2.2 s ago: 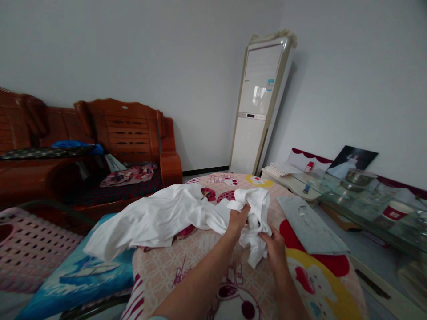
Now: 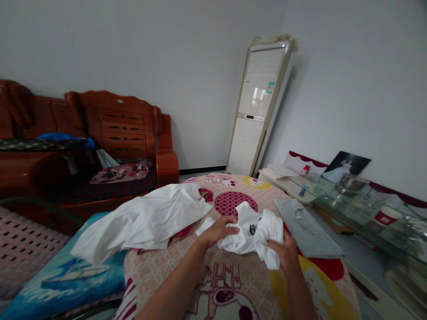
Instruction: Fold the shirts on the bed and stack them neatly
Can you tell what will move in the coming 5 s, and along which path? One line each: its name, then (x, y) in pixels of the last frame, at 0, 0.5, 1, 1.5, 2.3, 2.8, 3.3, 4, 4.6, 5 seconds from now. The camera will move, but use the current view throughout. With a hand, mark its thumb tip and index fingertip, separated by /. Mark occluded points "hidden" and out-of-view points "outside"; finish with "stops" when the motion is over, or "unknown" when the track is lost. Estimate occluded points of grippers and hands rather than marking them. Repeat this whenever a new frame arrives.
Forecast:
white T-shirt with black lettering: (250, 231) (248, 216) (235, 206) (239, 207) (239, 214) (239, 214) (238, 214) (235, 221) (233, 226) (235, 229)
left hand: (239, 231)/(237, 228) (226, 214)/(225, 206) unknown
right hand: (267, 240)/(267, 228) (273, 196)/(271, 186) (257, 226)/(257, 222) (266, 229)/(262, 225) (273, 226)/(272, 228) (266, 239)/(265, 230) (271, 232)/(268, 233) (280, 235)/(273, 233) (269, 240)/(266, 233) (298, 247)/(295, 244)

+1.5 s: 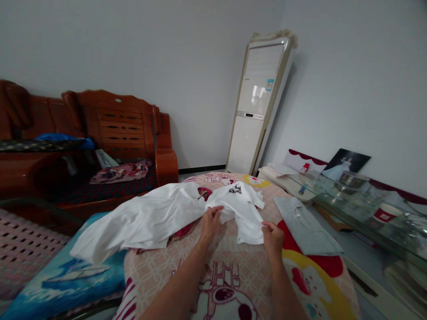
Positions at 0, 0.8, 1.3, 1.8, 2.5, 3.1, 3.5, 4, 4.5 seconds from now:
white T-shirt with black lettering: (238, 206) (238, 212) (239, 213) (238, 213) (235, 219) (232, 225) (235, 228) stops
left hand: (221, 212)/(223, 208) (216, 213)/(208, 209) (218, 210)/(217, 211) unknown
right hand: (265, 228)/(262, 224) (273, 224)/(271, 226) (265, 237)/(264, 228) (270, 231)/(268, 232) (279, 233)/(273, 232) (268, 238)/(266, 231) (298, 245)/(295, 242) (283, 231)/(278, 229) (261, 210)/(257, 210)

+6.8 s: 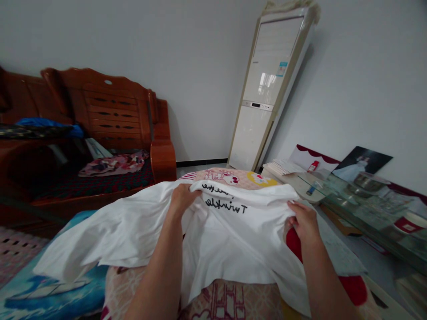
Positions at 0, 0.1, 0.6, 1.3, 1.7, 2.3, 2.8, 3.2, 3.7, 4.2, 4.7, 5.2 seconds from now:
white T-shirt with black lettering: (234, 233) (237, 231) (242, 221) (244, 222) (244, 222) (245, 223) (246, 223) (250, 222) (250, 221) (246, 224) stops
left hand: (200, 191)/(197, 191) (200, 186)/(198, 186) (217, 196)/(220, 184) (199, 223)/(199, 212) (200, 230)/(201, 217) (197, 228)/(201, 225) (204, 233)/(212, 224) (221, 245)/(215, 221) (222, 238)/(216, 236) (198, 227)/(199, 222) (184, 225)/(189, 216) (190, 225)/(193, 218)
right hand: (286, 202)/(289, 204) (290, 195)/(295, 198) (272, 208)/(268, 201) (252, 266)/(245, 254) (258, 262)/(246, 251) (246, 264)/(245, 256) (244, 265)/(245, 258) (244, 264)/(244, 255) (246, 263)/(244, 254) (243, 265)/(245, 258) (247, 263)/(244, 256) (259, 260)/(249, 257)

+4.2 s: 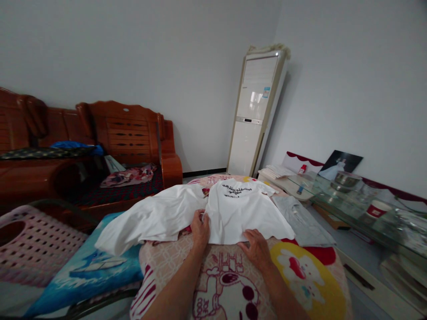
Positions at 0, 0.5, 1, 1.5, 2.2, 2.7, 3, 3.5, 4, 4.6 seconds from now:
white T-shirt with black lettering: (242, 212) (240, 211) (240, 212) (239, 216) (239, 222) (245, 222) (249, 222) (260, 221) stops
left hand: (205, 214)/(206, 212) (195, 213)/(198, 208) (200, 213)/(201, 209) (192, 220)/(197, 216) (193, 220)/(198, 219) (221, 222)/(224, 224) (249, 250)/(255, 250) (229, 231)/(231, 236) stops
right hand: (241, 243)/(242, 237) (244, 241)/(241, 236) (252, 238)/(245, 237) (253, 245)/(249, 249) (245, 257)/(243, 262) (243, 246)/(240, 250) (249, 236)/(247, 243) (279, 230)/(282, 230) (273, 233)/(275, 226) (258, 236)/(258, 224)

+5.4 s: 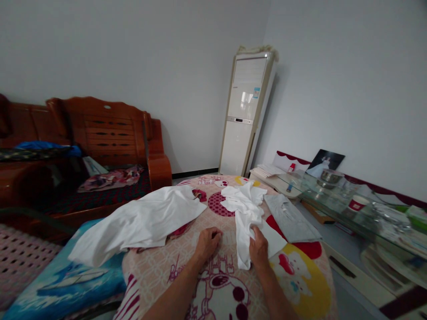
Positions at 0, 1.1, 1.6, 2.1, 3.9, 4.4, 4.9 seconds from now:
white T-shirt with black lettering: (249, 218) (249, 212) (237, 225) (233, 223) (239, 227) (234, 224) (229, 232)
left hand: (220, 235)/(223, 237) (219, 235)/(222, 238) (225, 227)/(228, 233) (189, 216)/(191, 217) (210, 213)/(209, 216) (191, 196)/(191, 193) unknown
right hand: (253, 237)/(250, 227) (254, 234)/(258, 223) unknown

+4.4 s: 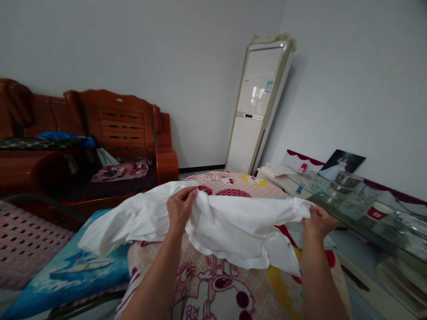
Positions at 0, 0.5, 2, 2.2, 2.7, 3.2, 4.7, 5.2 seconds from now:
white T-shirt with black lettering: (240, 226) (235, 233) (235, 218) (234, 223) (232, 228) (226, 228) (229, 226) (232, 230)
right hand: (309, 208)/(309, 204) (273, 200)/(269, 199) (229, 252)/(224, 254) (225, 266)/(217, 268) (216, 272)/(219, 280) (215, 272)/(217, 279) (283, 255)/(275, 253) (298, 258)/(292, 260)

